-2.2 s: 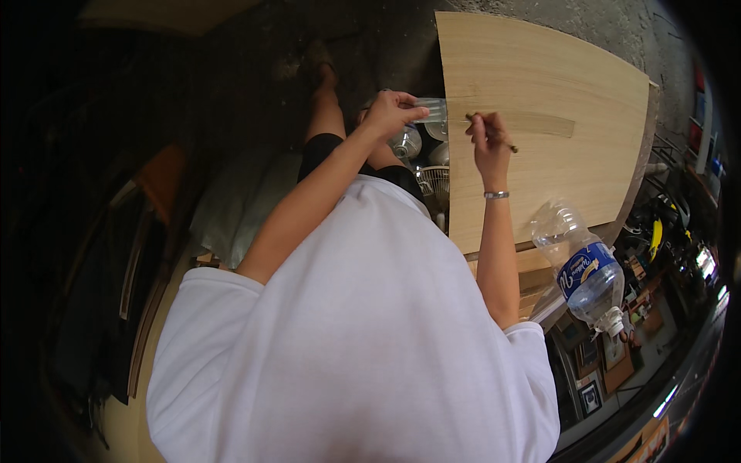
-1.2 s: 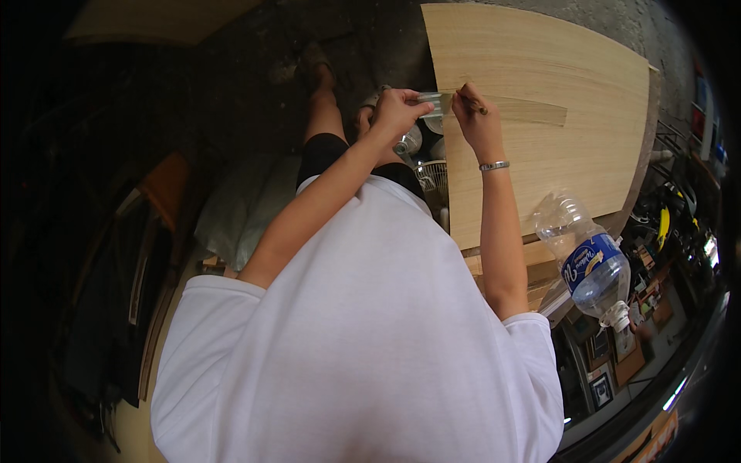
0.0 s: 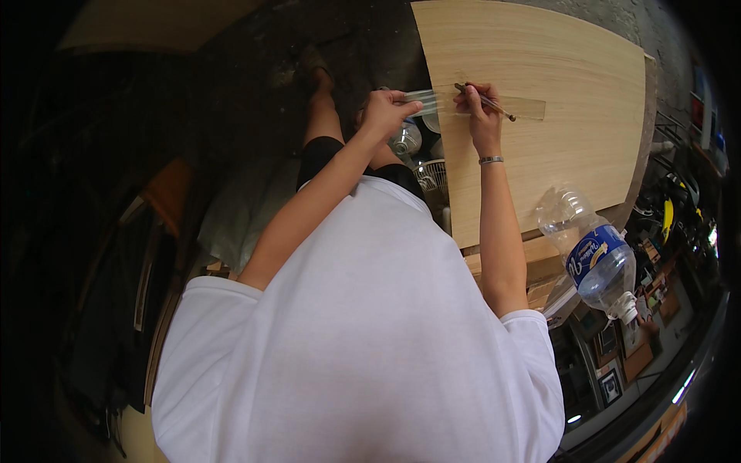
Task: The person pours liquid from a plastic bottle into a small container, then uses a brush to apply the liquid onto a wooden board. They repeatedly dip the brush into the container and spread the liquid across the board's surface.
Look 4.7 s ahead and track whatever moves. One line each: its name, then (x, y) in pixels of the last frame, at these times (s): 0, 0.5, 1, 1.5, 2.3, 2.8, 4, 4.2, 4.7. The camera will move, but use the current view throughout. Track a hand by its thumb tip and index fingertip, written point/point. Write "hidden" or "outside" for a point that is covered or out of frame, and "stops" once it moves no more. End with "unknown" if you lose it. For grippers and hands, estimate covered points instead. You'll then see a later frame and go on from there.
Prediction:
brass glass cutter: (485, 101) (472, 98) (491, 114) (495, 106) (476, 103) (494, 114) (481, 113) (476, 111) (472, 133)
narrow clear glass strips: (449, 103) (449, 103) (443, 106) (443, 105) (449, 106) (429, 109) (449, 113) stops
left hand: (421, 105)/(417, 101) (430, 105)/(424, 101) (414, 109)/(410, 104) (407, 110)/(405, 105) (434, 108)/(427, 101) (409, 113)/(406, 107) (433, 114)/(426, 108) stops
right hand: (469, 87)/(467, 87) (452, 92)/(459, 93) (470, 102)/(470, 105) (479, 89)/(477, 89) (457, 95)/(464, 97) (472, 102)/(470, 103) (463, 104)/(467, 106) (459, 103)/(465, 104) (459, 115)/(464, 117)

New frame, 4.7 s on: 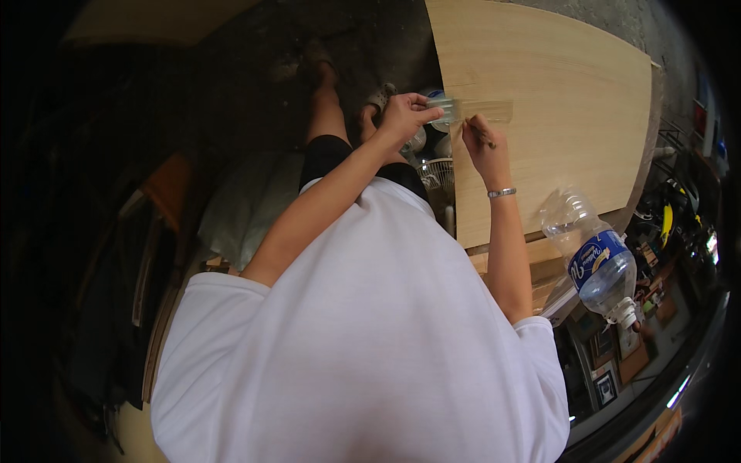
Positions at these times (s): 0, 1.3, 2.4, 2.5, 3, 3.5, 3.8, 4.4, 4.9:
brass glass cutter: (480, 134) (490, 110) (517, 179) (511, 193) (502, 285) (573, 299) (571, 310) (597, 309) (598, 301)
narrow clear glass strips: (460, 111) (449, 112) (464, 134) (462, 136) (442, 97) (502, 158) (540, 201) (603, 268) (605, 266)
left hand: (440, 111)/(432, 103) (445, 112)/(436, 106) (448, 127)/(452, 115) (448, 130)/(454, 118) (444, 94)/(442, 92) (509, 155)/(503, 152) (543, 200)/(534, 193) (606, 275)/(600, 260) (610, 271)/(605, 256)
right hand: (468, 116)/(473, 118) (472, 101)/(480, 103) (496, 158)/(489, 154) (491, 166)/(485, 164) (523, 271)/(522, 259) (595, 283)/(585, 291) (592, 299)/(584, 301) (605, 296)/(621, 314) (602, 296)/(616, 305)

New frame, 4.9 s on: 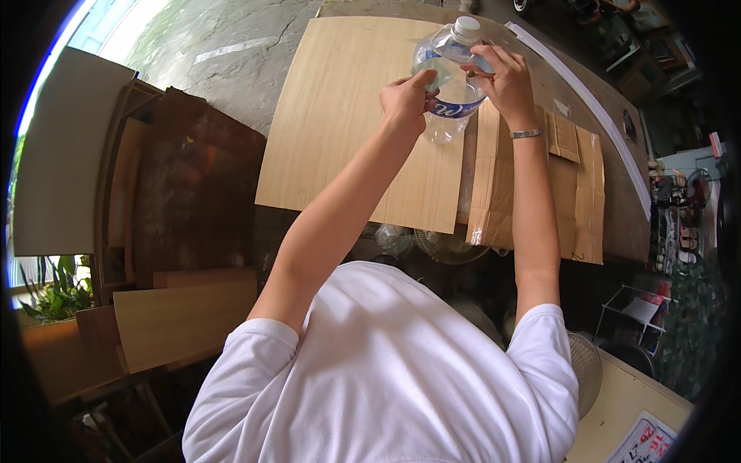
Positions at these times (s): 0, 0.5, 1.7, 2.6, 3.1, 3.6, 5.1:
brass glass cutter: (480, 75) (482, 76) (293, 241) (193, 371) (209, 427) outside outside
left hand: (432, 71)/(428, 78) (438, 63)/(431, 75) (282, 345)/(287, 347) (321, 385)/(325, 379) (298, 441)/(302, 435) outside (269, 456)/(267, 451)
right hand: (478, 70)/(475, 49) (476, 71)/(475, 53) (281, 245)/(291, 238) (197, 376)/(197, 373) (213, 429)/(210, 427) outside outside

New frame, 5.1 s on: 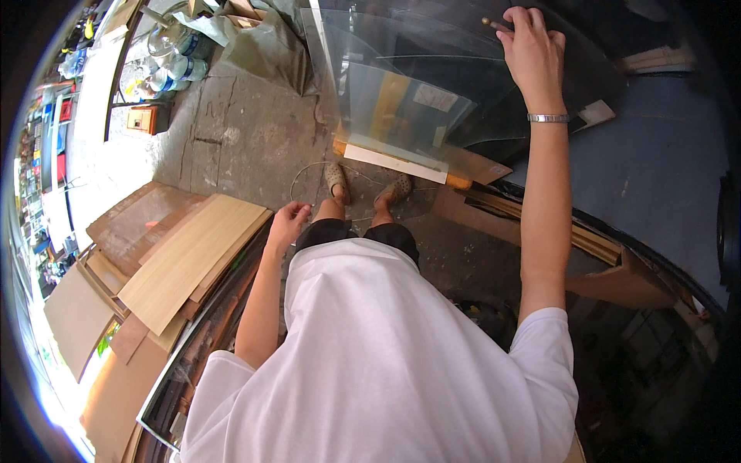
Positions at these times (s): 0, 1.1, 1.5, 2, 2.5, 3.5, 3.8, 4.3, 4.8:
brass glass cutter: (500, 27) (508, 60) (500, 88) (588, 196) (523, 173) (330, 146) (148, 141) (64, 128) (43, 115)
large clear glass sheet: (423, 81) (413, 92) (429, 92) (435, 95) (429, 102) (270, 134) (162, 138) (95, 157) (68, 145)
left hand: (307, 207)/(308, 210) (357, 130)/(335, 95) (404, 108)/(397, 85) (401, 107)/(394, 104) (394, 124)/(388, 121) (186, 172)/(182, 170) (113, 196)/(113, 196) (61, 205)/(61, 209) (45, 185)/(46, 187)
right hand: (507, 34)/(515, 20) (500, 68)/(517, 63) (494, 93)/(509, 91) (566, 157)/(582, 145) (490, 157)/(494, 152) (281, 145)/(276, 136) (142, 149)/(140, 146) (68, 147)/(69, 143) (44, 132)/(46, 130)

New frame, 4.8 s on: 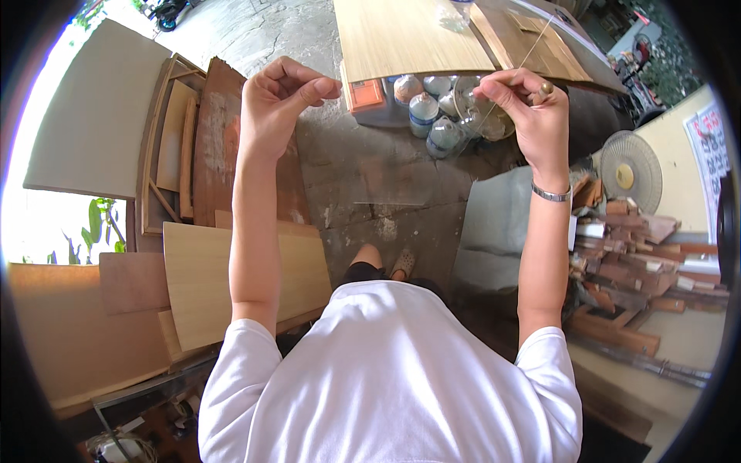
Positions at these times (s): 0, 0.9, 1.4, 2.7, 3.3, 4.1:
brass glass cutter: (541, 94) outside outside (458, 60) (456, 2) hidden
large clear glass sheet: (405, 110) outside outside (385, 13) (386, 22) (386, 22)
left hand: (328, 81)/(320, 82) outside outside (402, 78)/(395, 54) (405, 72)/(396, 50) (369, 63)/(365, 61)
right hand: (485, 84)/(483, 85) outside outside (446, 55)/(440, 57) outside outside

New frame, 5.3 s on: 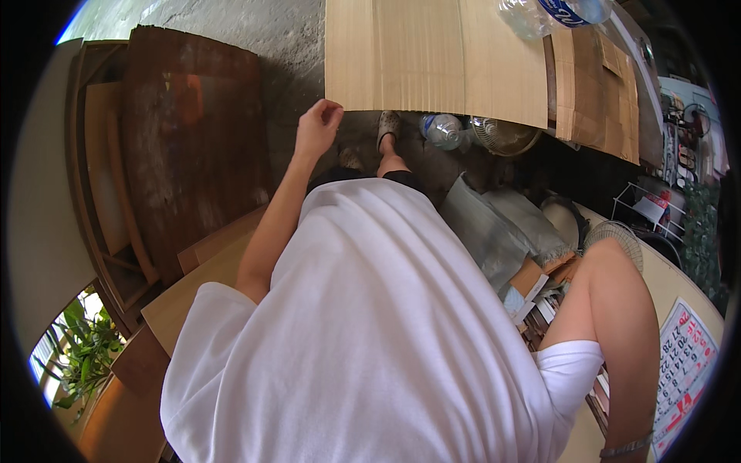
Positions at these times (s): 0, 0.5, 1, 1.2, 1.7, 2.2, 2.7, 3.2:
brass glass cutter: hidden hidden hidden (623, 357) (626, 277) (588, 237) (569, 362) (584, 350)
left hand: (341, 110)/(338, 110) (439, 242)/(446, 215) (355, 55)/(408, 89) (248, 74)/(318, 108) unknown

